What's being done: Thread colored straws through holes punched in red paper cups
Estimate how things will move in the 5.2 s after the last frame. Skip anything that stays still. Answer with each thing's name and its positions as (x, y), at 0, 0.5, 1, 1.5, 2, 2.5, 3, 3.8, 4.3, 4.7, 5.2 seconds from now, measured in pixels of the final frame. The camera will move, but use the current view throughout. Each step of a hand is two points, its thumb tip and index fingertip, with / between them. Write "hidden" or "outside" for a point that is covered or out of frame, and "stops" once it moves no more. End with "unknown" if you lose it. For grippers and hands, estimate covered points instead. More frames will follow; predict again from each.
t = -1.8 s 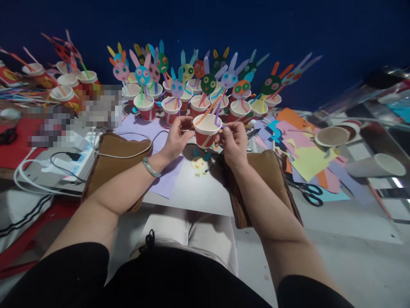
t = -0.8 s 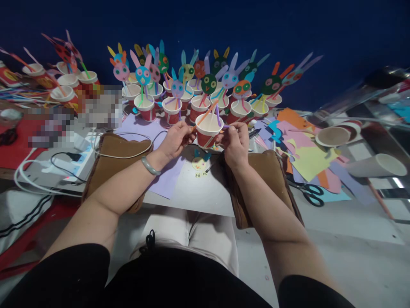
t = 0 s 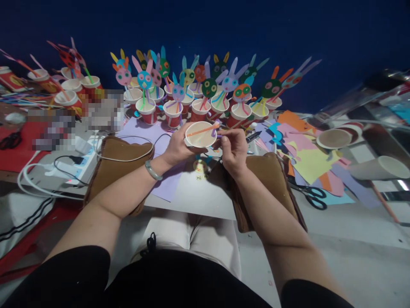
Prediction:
red paper cup with orange and purple straws: (201, 137) (202, 139) (204, 144) (205, 147) (205, 148) (204, 148) (204, 147) (215, 139) (214, 139) (216, 138) (212, 139)
left hand: (209, 150)/(200, 125) (209, 151)/(201, 132) (211, 156)/(206, 135) (212, 157)/(207, 140) (212, 157)/(209, 141) (211, 156)/(207, 140) (210, 157)/(207, 141) (209, 150)/(209, 140) (206, 150)/(208, 139) (205, 144)/(205, 140) (199, 136)/(201, 138)
right hand: (223, 137)/(222, 136) (211, 146)/(215, 133) (212, 144)/(209, 142) (208, 147)/(207, 144) (210, 146)/(208, 144) (209, 148)/(207, 144) (209, 147)/(205, 145) (221, 138)/(217, 136) (222, 138)/(218, 137) (224, 137)/(219, 136) (219, 140)/(214, 137)

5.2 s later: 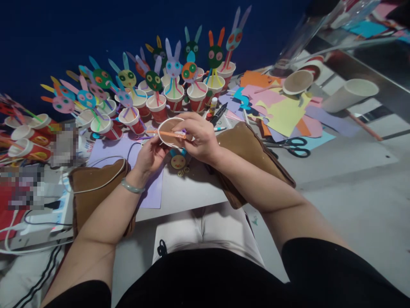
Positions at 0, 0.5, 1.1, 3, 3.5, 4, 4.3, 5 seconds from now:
red paper cup with orange and purple straws: (173, 133) (173, 131) (173, 131) (177, 130) (175, 130) (211, 96) (212, 95) (179, 134)
left hand: (162, 135)/(165, 136) (163, 132)/(167, 135) (161, 130)/(167, 133) (164, 138)/(170, 133) (163, 138)/(169, 131) (167, 141)/(164, 123) (163, 137)/(164, 128) (166, 144)/(163, 135)
right hand: (176, 133)/(171, 132) (173, 134)/(174, 130) (170, 133)/(178, 134) (170, 133)/(176, 132) (170, 137)/(173, 133) (210, 90)/(206, 104) (219, 85)/(208, 93) (172, 130)/(169, 127)

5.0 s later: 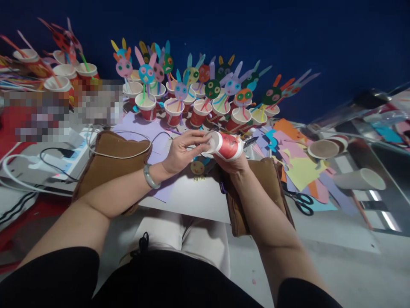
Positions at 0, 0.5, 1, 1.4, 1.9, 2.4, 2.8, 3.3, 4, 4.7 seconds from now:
red paper cup with orange and purple straws: (225, 145) (222, 146) (223, 145) (221, 145) (329, 154) (218, 142) (216, 146) (212, 147) (222, 139) (219, 145)
left hand: (209, 148)/(211, 139) (209, 144)/(207, 139) (205, 143)/(204, 143) (204, 143)/(201, 144) (205, 142)/(201, 140) (206, 136)/(201, 131) (205, 142)/(204, 134) (197, 145)/(200, 136) (200, 137)/(204, 129) (204, 141)/(201, 142)
right hand: (222, 140)/(214, 134) (219, 139)/(212, 134) (221, 139)/(218, 137) (217, 140)/(214, 139) (349, 138)/(322, 149) (218, 132)/(209, 132) (209, 142)/(206, 136) (208, 146)/(209, 141) (227, 133)/(223, 129) (215, 143)/(213, 136)

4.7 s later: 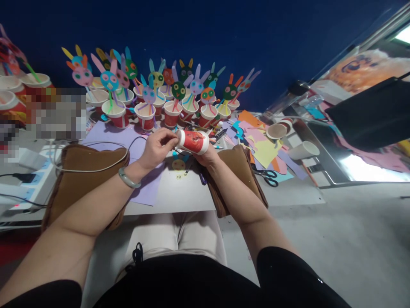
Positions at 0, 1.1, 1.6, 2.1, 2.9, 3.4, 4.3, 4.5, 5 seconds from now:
left hand: (179, 139)/(177, 141) (183, 147)/(179, 146) (184, 146)/(178, 145) (181, 145)/(180, 142) (182, 140)/(178, 140) (183, 142)/(182, 137) (185, 144)/(181, 141) (185, 144)/(181, 141) (183, 141)/(180, 139)
right hand: (189, 140)/(187, 134) (192, 139)/(189, 136) (194, 137)/(188, 136) (197, 136)/(187, 135) (192, 138)/(186, 134) (203, 131)/(188, 133) (200, 132)/(189, 137) stops

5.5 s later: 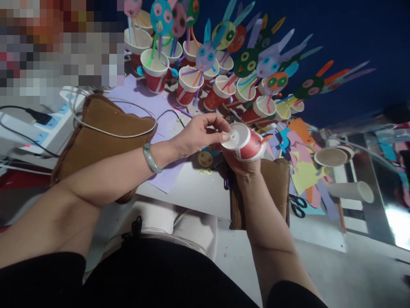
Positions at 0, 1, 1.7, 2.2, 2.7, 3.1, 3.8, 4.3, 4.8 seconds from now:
left hand: (235, 138)/(225, 131) (229, 134)/(223, 133) (237, 136)/(224, 134) (238, 139)/(223, 136) (239, 139)/(225, 136) (240, 141)/(226, 136) (235, 138)/(223, 135) (230, 138)/(225, 134) (231, 128)/(219, 130)
right hand: (259, 130)/(238, 128) (247, 136)/(241, 128) (260, 130)/(236, 127) (260, 131)/(236, 128) (259, 132)/(240, 128) (259, 131)/(241, 128) (234, 137)/(229, 130) (238, 136)/(232, 128) (238, 134)/(233, 124)

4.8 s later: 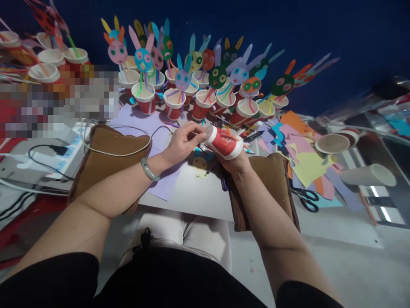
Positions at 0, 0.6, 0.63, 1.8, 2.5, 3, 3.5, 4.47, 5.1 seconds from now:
red paper cup with orange and purple straws: (224, 142) (223, 140) (224, 140) (227, 142) (226, 143) (226, 144) (225, 144) (217, 144) (213, 148)
left hand: (210, 134)/(204, 137) (207, 139)/(200, 139) (208, 139)/(199, 140) (212, 143)/(210, 133) (212, 142)/(207, 134) (212, 145)/(208, 136) (211, 141)/(207, 136) (133, 154)/(123, 136) (135, 153)/(125, 135)
right hand: (219, 138)/(216, 130) (226, 132)/(217, 129) (226, 132)/(217, 129) (228, 132)/(221, 135) (226, 133)/(219, 137) (227, 133)/(218, 136) (227, 133)/(218, 136) (217, 137)/(213, 138) (213, 143)/(208, 138)

